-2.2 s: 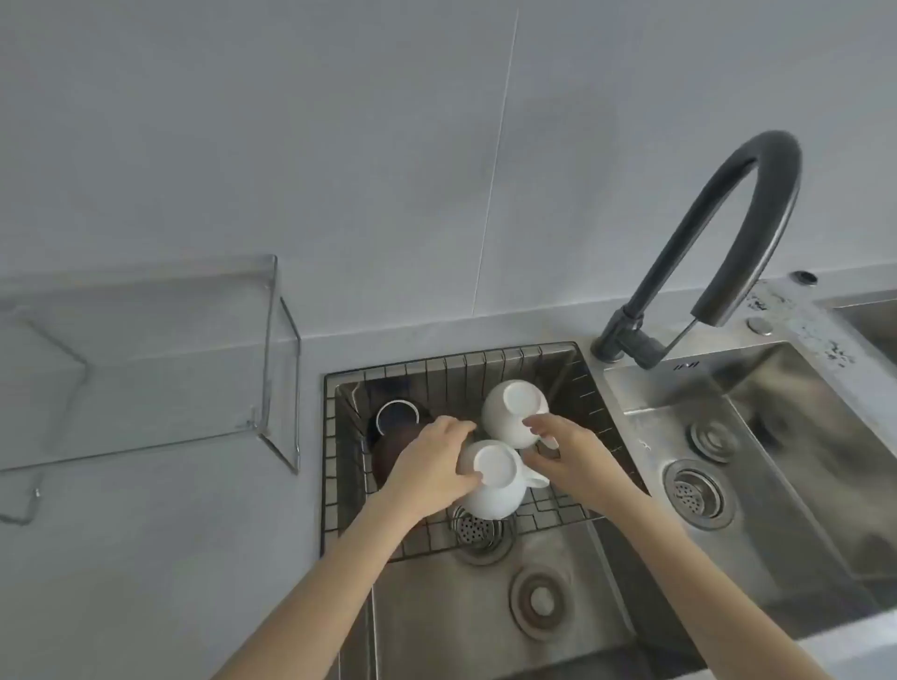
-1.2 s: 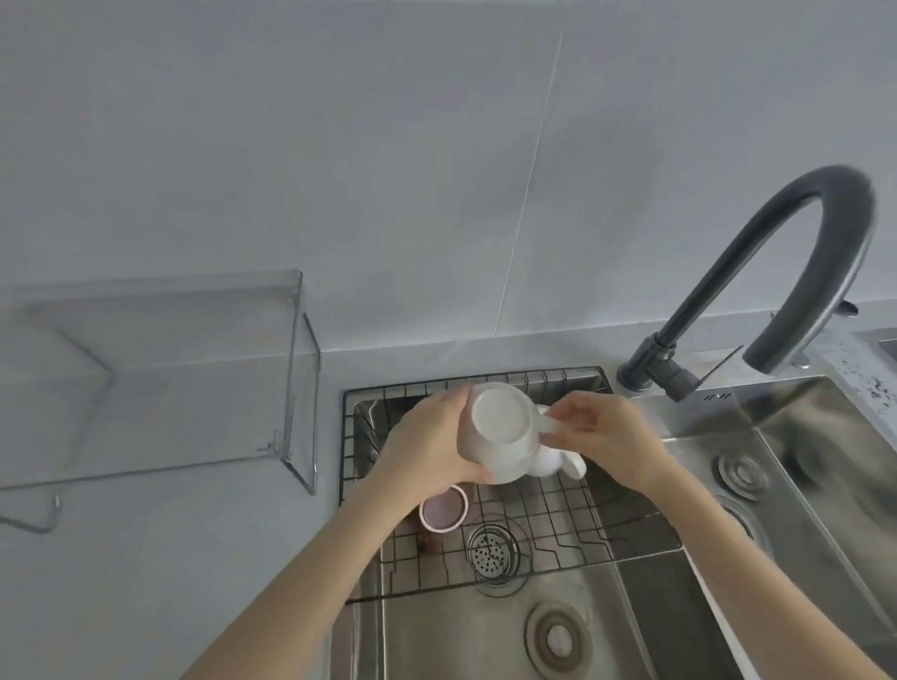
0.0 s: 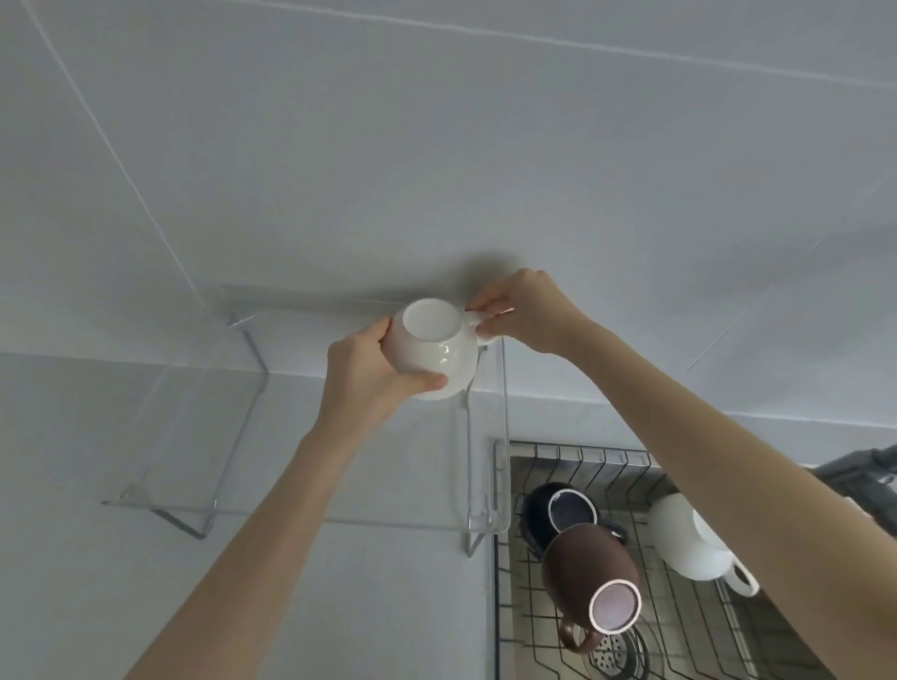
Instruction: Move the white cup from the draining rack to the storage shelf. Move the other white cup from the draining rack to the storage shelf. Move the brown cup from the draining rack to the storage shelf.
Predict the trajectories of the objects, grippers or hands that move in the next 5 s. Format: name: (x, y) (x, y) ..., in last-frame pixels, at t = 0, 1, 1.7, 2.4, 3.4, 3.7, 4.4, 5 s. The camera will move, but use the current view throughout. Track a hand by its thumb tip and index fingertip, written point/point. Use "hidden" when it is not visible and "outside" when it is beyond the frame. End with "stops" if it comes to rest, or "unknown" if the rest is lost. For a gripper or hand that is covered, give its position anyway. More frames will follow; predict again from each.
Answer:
white cup: (690, 537) (692, 534) (702, 477) (287, 339) (263, 333) stops
left hand: (447, 383)/(418, 333) (710, 558)/(676, 482) (723, 518)/(690, 462) (261, 396)/(258, 319) (248, 365)/(224, 303) (355, 379)/(328, 305) (562, 594)/(613, 527) (566, 632)/(597, 541)
right hand: (486, 332)/(472, 315) (754, 570)/(753, 561) (775, 519)/(777, 504) (318, 361)/(325, 351) (285, 347)/(291, 326) (455, 324)/(431, 293) (605, 651)/(645, 677) (611, 633)/(629, 551)

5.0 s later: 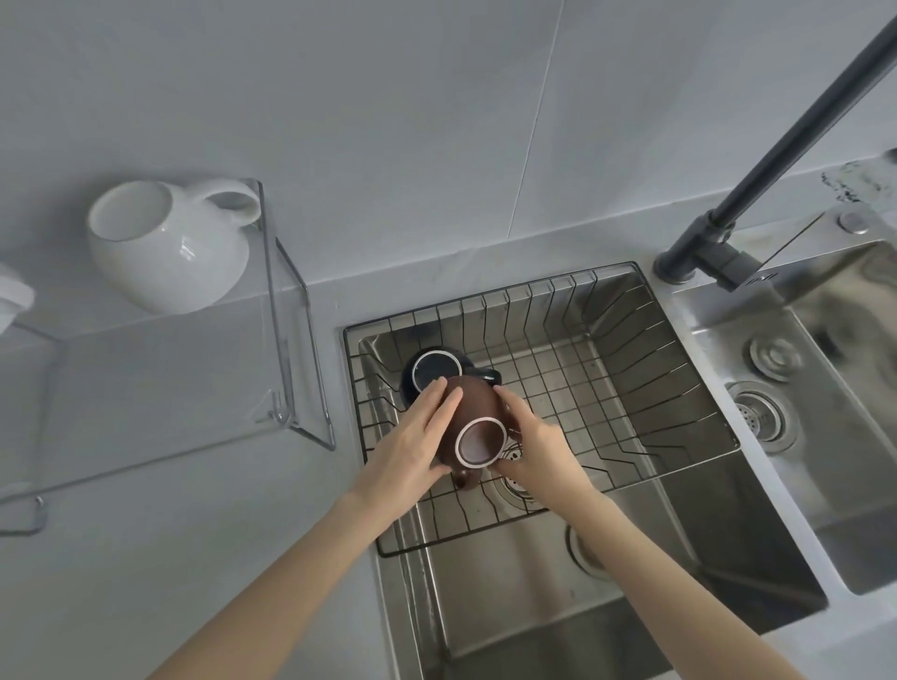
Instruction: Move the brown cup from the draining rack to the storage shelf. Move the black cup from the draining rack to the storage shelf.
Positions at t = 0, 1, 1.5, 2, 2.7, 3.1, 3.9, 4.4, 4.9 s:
brown cup: (471, 425) (107, 309) outside outside outside stops
black cup: (436, 374) (436, 374) (436, 374) (436, 374) (436, 374) (448, 382) (448, 390) (418, 320) (172, 356)
left hand: (448, 477)/(456, 391) (64, 443)/outside outside outside (44, 483)/(4, 375) (454, 428)/(424, 359) (449, 418)/(423, 350) (402, 399)/(363, 313) (95, 457)/(75, 352)
right hand: (485, 465)/(494, 388) (104, 379)/(46, 238) outside outside (242, 235)/(225, 229) (480, 383)/(483, 340) (474, 401)/(470, 361) (449, 345)/(423, 291) (156, 383)/(120, 343)

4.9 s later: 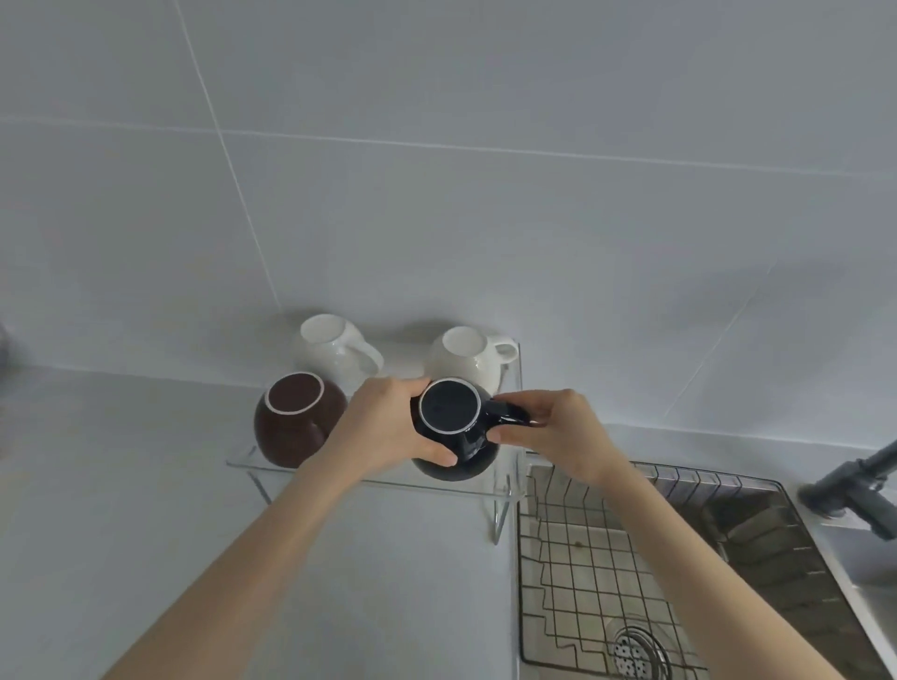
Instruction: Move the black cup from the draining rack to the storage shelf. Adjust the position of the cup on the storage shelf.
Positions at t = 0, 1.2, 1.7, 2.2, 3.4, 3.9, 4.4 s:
white cup: (465, 359) (465, 359) (463, 360) (459, 361) (439, 363) stops
left hand: (459, 467)/(453, 408) (458, 373)/(447, 354) (438, 355)/(440, 361) (427, 353)/(424, 348) (236, 379)/(272, 377) (233, 397)/(260, 390) (251, 304)/(284, 319)
right hand: (491, 439)/(481, 411) (534, 350)/(523, 325) (543, 333)/(508, 335) (546, 360)/(509, 350) (338, 432)/(345, 417) (349, 415)/(316, 405) (366, 355)/(359, 345)

